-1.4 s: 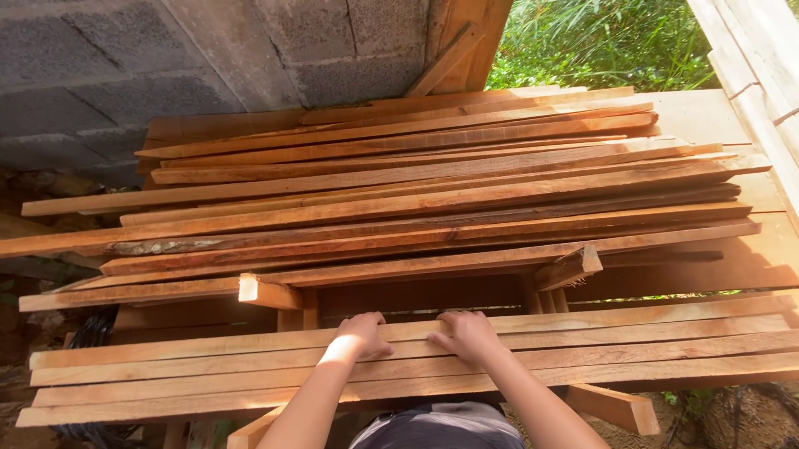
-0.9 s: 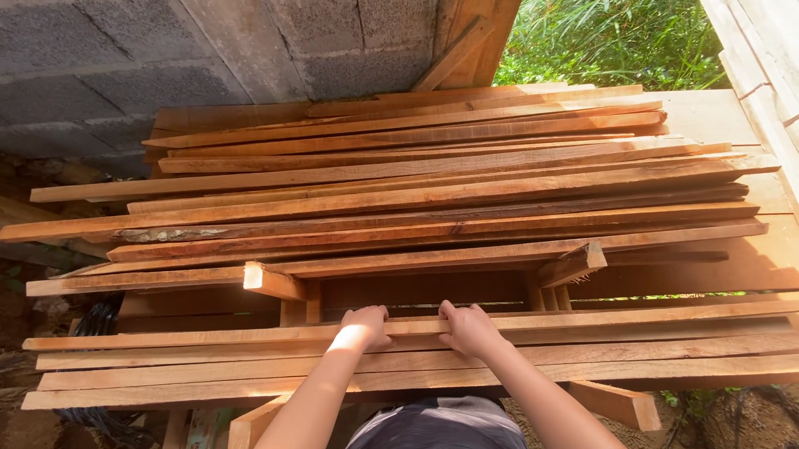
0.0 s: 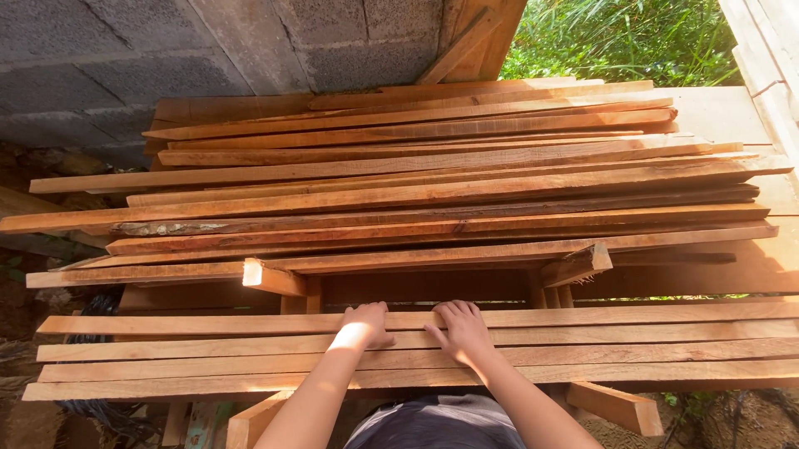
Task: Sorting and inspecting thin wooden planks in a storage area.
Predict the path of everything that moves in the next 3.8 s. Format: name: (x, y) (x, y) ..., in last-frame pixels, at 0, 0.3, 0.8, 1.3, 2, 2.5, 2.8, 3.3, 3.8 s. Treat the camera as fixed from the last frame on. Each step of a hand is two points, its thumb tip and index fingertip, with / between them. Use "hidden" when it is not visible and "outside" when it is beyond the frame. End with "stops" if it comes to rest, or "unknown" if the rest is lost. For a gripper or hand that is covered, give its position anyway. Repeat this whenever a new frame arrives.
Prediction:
left hand: (393, 337)/(383, 315) (391, 339)/(381, 315) (391, 340)/(386, 309) (399, 390)/(397, 318) (403, 392)/(406, 338) (398, 382)/(407, 343) (403, 386)/(407, 344) (400, 383)/(406, 342) (410, 384)/(406, 337)
right hand: (427, 327)/(434, 311) (424, 327)/(431, 313) (413, 323)/(440, 319) (409, 330)/(442, 323) (411, 332)/(448, 328) (414, 325)/(435, 315) (409, 331)/(429, 316) (406, 333)/(427, 315) (409, 329)/(424, 309)

